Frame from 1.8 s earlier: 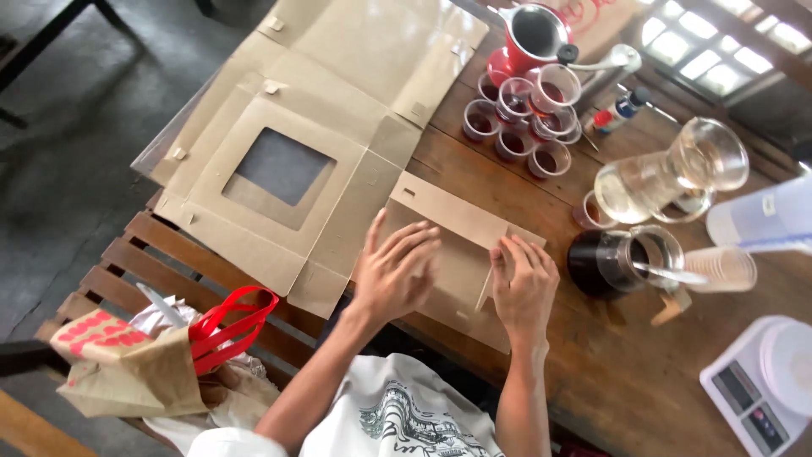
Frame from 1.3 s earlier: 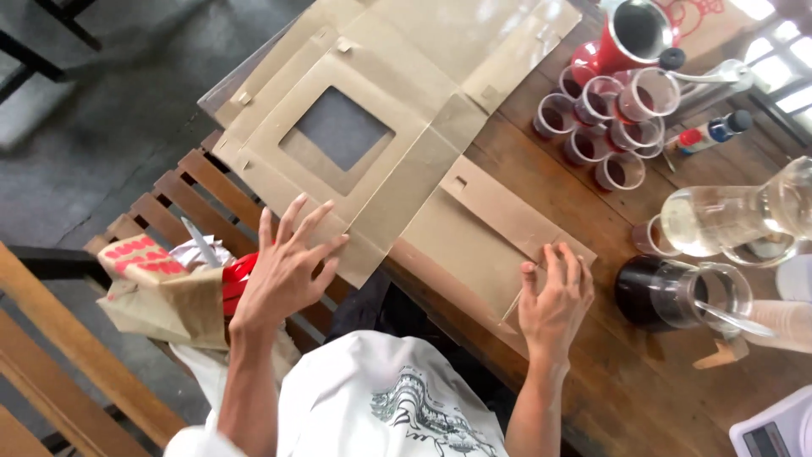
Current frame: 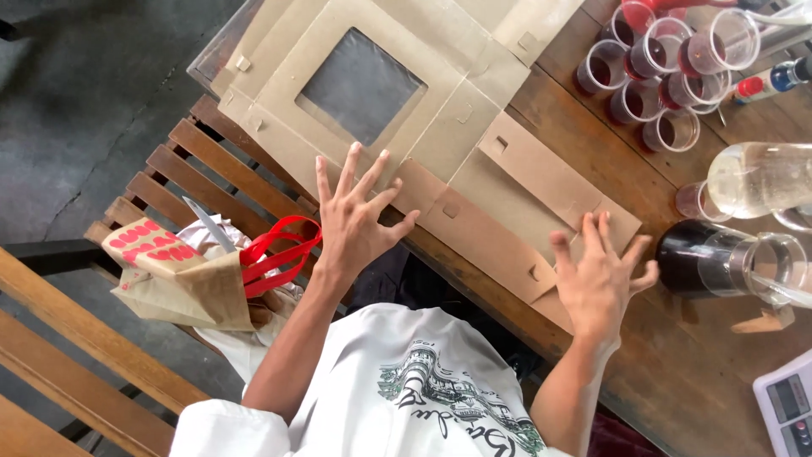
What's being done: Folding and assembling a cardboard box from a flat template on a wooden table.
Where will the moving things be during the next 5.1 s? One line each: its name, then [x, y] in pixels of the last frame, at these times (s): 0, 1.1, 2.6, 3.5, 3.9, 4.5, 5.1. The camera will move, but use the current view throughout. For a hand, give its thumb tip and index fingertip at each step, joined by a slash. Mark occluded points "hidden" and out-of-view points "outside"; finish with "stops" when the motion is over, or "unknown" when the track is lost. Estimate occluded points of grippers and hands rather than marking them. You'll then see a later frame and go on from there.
brown cardboard box template with window: [449, 140] [458, 135] [451, 150] [434, 158] stops
left hand: [414, 214]/[402, 188] [397, 204]/[402, 185] [489, 85]/[512, 32] [463, 125]/[493, 110] [466, 121]/[482, 94] [455, 122]/[482, 29] [437, 86]/[413, 99]
right hand: [560, 229]/[589, 213] [474, 209]/[523, 164] [474, 208]/[518, 166] [474, 207]/[520, 164] [475, 207]/[521, 164] stops

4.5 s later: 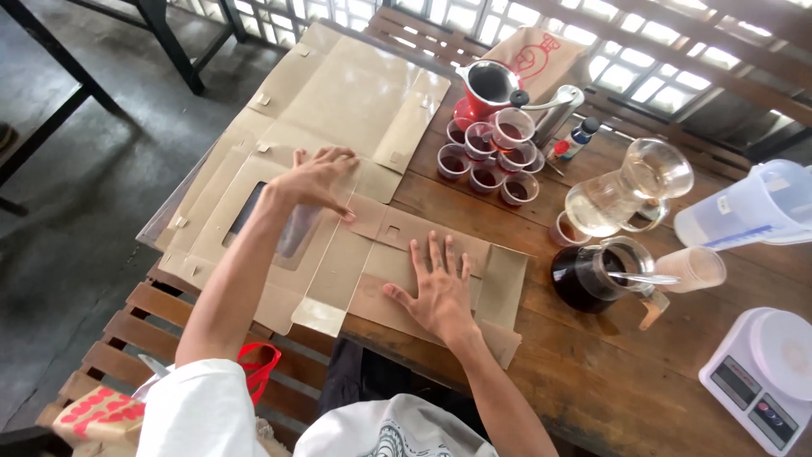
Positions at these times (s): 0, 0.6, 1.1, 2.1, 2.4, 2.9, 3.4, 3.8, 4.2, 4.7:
left hand: [356, 227]/[361, 161] [330, 205]/[319, 219] [332, 184]/[311, 179] [286, 174]/[243, 149] [273, 184]/[250, 152] [260, 182]/[244, 169] [265, 184]/[239, 178] [260, 185]/[234, 169] [244, 268]/[243, 246] [257, 309]/[258, 297]

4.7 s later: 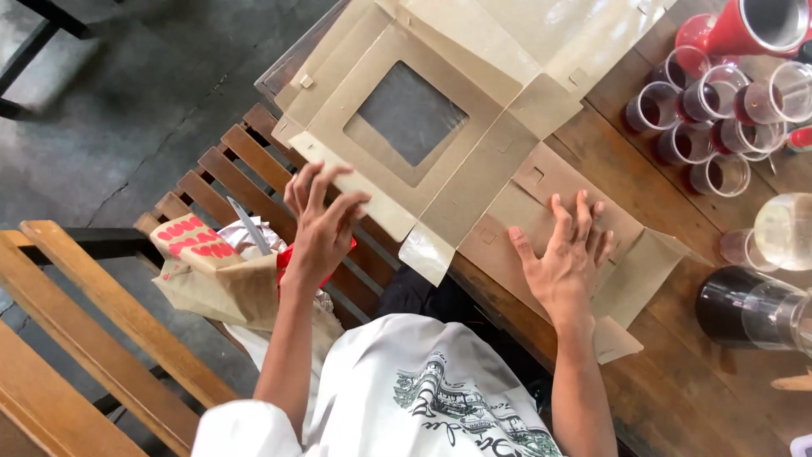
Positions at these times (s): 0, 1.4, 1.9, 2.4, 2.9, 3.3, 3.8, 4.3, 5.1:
left hand: [366, 208]/[369, 196] [379, 156]/[295, 123] [332, 120]/[271, 122] [321, 121]/[296, 104] [301, 106]/[294, 106] [287, 106]/[277, 101] [289, 129]/[294, 123] [299, 133]/[298, 99] [367, 92]/[380, 75]

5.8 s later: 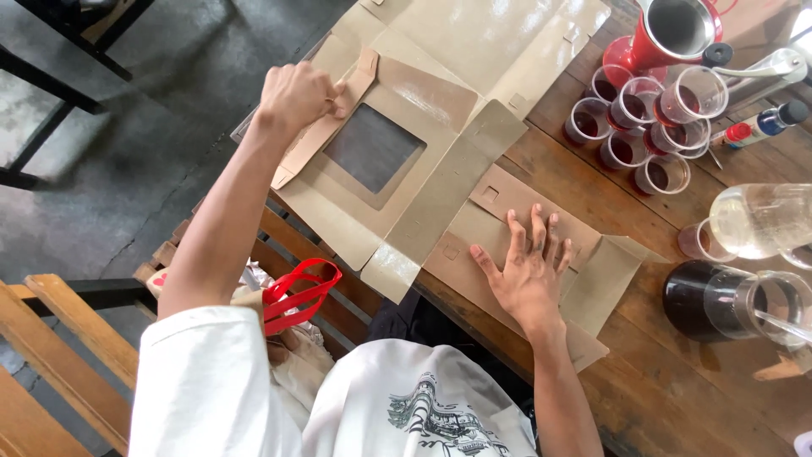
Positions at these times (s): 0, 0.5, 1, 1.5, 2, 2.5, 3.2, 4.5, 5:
brown cardboard box template with window: [439, 208] [437, 209] [437, 203] [444, 206] [442, 211] [491, 248] [494, 245] [487, 241] [491, 253]
left hand: [348, 105]/[317, 111] [312, 151]/[310, 143] [315, 140]/[298, 146] [326, 124]/[313, 136] [388, 192]/[391, 165] [492, 297]/[506, 234] [466, 215]/[445, 180] [435, 338]/[393, 254] [384, 309]/[415, 267]
right hand: [476, 249]/[512, 214] [472, 247]/[511, 216] [469, 245]/[509, 215] [458, 254]/[458, 207] [436, 261]/[433, 223] [576, 238]/[542, 192] [532, 224]/[541, 218] [526, 232]/[540, 208] [586, 366]/[582, 343]

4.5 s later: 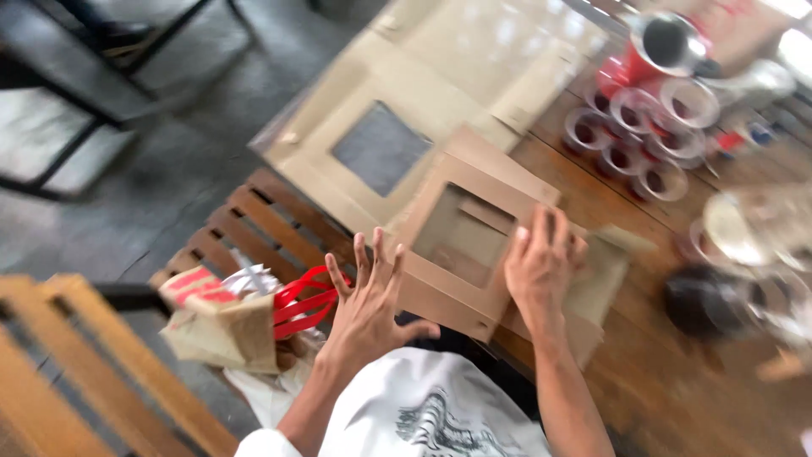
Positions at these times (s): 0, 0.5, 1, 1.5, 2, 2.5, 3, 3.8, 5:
brown cardboard box template with window: [488, 244] [492, 253] [435, 213] [435, 208] [450, 208] [451, 207] [439, 201] [446, 204] [445, 209]
left hand: [438, 334]/[398, 254] [389, 307]/[418, 265] [320, 213]/[251, 208] [431, 281]/[431, 263] [512, 306]/[524, 296] [489, 324]/[489, 343] [482, 341]/[491, 348] [509, 337]/[519, 347] [513, 330]/[526, 338]
right hand: [525, 234]/[538, 211] [581, 351]/[578, 332] [547, 353]/[564, 337] [560, 355]/[574, 353] [573, 362]/[574, 361] [580, 357]/[582, 356] [520, 331]/[517, 323] [532, 333]/[524, 335] [539, 335]/[525, 333]

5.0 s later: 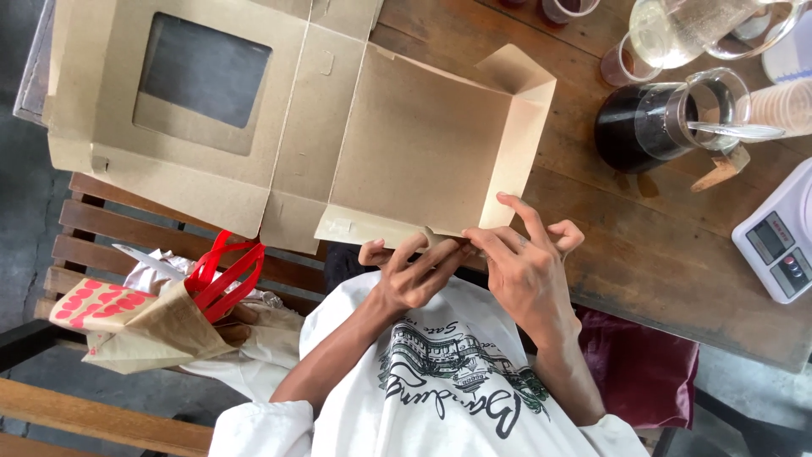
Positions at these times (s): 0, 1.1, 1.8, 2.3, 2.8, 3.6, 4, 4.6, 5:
left hand: [448, 245]/[465, 246] [453, 238]/[466, 244] [441, 242]/[465, 243] [446, 242]/[466, 249] [446, 242]/[461, 248] [448, 248]/[458, 260] [453, 249]/[457, 263] [444, 253]/[455, 268] [438, 251]/[453, 275]
right hand: [480, 232]/[465, 234] [481, 229]/[479, 233] [478, 226]/[478, 229] [477, 229]/[474, 233] [475, 234]/[470, 233] [487, 245]/[468, 241] [473, 269]/[463, 241] [467, 266]/[456, 247] [484, 264]/[459, 262]

